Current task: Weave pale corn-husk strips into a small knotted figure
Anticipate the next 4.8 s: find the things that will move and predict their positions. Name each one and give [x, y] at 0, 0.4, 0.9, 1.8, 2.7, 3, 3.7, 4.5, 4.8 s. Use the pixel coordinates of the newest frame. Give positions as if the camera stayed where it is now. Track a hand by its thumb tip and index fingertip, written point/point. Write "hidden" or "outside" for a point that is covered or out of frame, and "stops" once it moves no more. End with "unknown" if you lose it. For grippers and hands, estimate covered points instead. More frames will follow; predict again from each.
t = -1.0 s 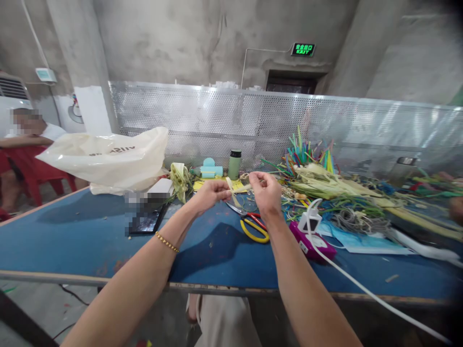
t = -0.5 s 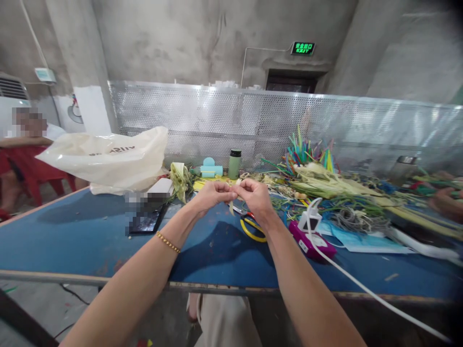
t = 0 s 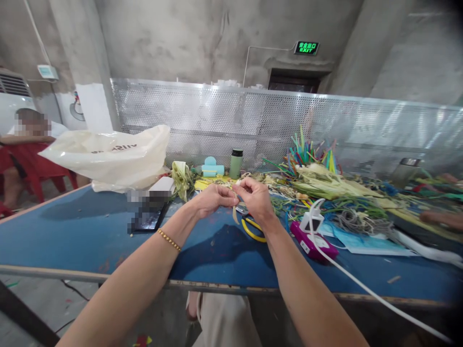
pale corn-husk strip knot: [237, 196] [235, 194] [232, 192] [228, 190] [229, 193] [231, 193] [229, 189] stops
left hand: [242, 204]/[236, 203] [240, 196]/[234, 199] [238, 191]/[234, 199] [235, 195]/[234, 201] [234, 199]/[226, 199] [237, 202]/[227, 201] [236, 195]/[231, 195] [235, 192]/[229, 194] [235, 191]/[230, 192]
right hand: [233, 185]/[240, 193] [240, 177]/[238, 187] [233, 186]/[236, 192] [236, 188]/[241, 197] stops

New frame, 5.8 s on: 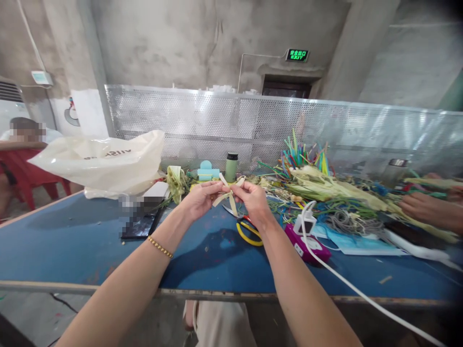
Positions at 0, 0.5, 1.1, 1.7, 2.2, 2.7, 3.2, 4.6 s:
left hand: [226, 185]/[226, 187] [232, 193]/[227, 200] [231, 197]/[229, 204] [230, 191]/[231, 200] [230, 205]/[227, 208] [235, 201]/[228, 209] [230, 204]/[222, 210] [229, 195]/[227, 192]

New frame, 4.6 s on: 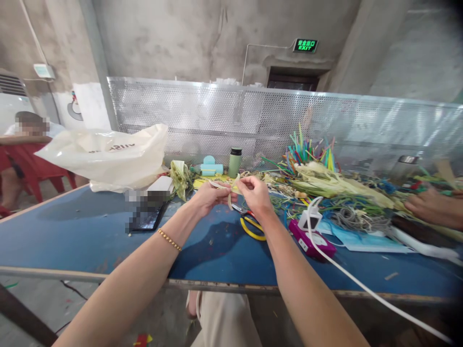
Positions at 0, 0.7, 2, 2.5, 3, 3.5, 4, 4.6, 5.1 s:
left hand: [234, 190]/[231, 188] [232, 184]/[226, 182] [232, 190]/[233, 186] [232, 190]/[232, 187] [232, 189]/[231, 188] [236, 190]/[233, 193] [234, 194]/[231, 194] [234, 188]/[230, 195] [240, 197]/[240, 198]
right hand: [237, 180]/[240, 185] [226, 191]/[230, 201] [231, 189]/[231, 190] [231, 190]/[231, 190] [230, 187]/[232, 189] [234, 184]/[236, 190] stops

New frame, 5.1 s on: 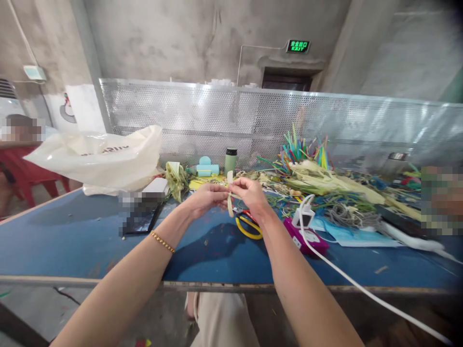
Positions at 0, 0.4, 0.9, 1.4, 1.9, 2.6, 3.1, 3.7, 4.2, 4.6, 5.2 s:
pale corn-husk strip knot: [230, 191] [228, 190] [228, 192] [223, 185] [226, 189] [230, 184] [227, 184] stops
left hand: [234, 196]/[234, 197] [235, 194]/[229, 198] [233, 195]/[229, 199] [212, 173]/[223, 184] unknown
right hand: [227, 185]/[230, 189] [225, 185]/[230, 189] [227, 184]/[228, 190] [227, 184]/[227, 186] [228, 192]/[224, 189] [230, 179]/[227, 186] [228, 182]/[226, 192] [227, 182]/[227, 186] [226, 185]/[227, 188] [230, 187]/[226, 179] [227, 187]/[227, 191]

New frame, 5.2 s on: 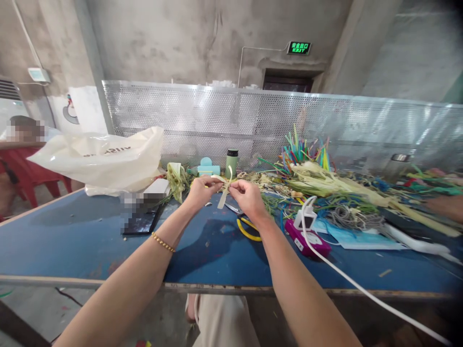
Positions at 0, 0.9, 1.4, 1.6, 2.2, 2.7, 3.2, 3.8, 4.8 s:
pale corn-husk strip knot: [226, 186] [223, 187] [228, 192] [227, 192] [225, 191] [225, 191] [228, 201] [229, 198] [217, 189]
left hand: [225, 186]/[226, 185] [228, 189]/[225, 194] [234, 194]/[233, 198] [234, 192]/[231, 199] [233, 190]/[231, 197] [233, 192]/[231, 198] [230, 206]/[229, 209] [235, 201]/[229, 208] [221, 189]/[222, 190]

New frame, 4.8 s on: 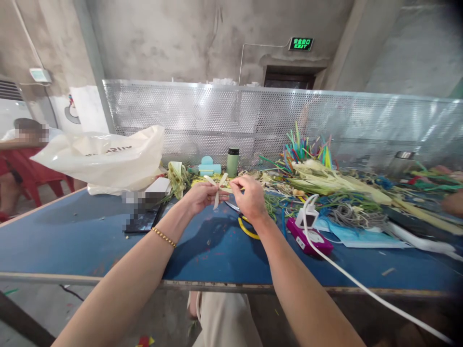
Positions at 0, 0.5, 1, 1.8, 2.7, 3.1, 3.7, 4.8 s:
pale corn-husk strip knot: [218, 188] [219, 185] [219, 185] [226, 195] [225, 190] [218, 195] [219, 194] [228, 184]
left hand: [222, 188]/[223, 189] [224, 185]/[222, 186] [224, 184]/[223, 185] [232, 201]/[227, 208] [230, 193]/[228, 193] [229, 191]/[226, 192] [224, 190]/[224, 189] [226, 188]/[223, 186]
right hand: [233, 183]/[230, 186] [220, 190]/[218, 192] [224, 189]/[221, 193] [227, 189]/[227, 189] [228, 188]/[225, 190] [227, 189]/[221, 190] [226, 190]/[220, 193] [227, 184]/[232, 190]

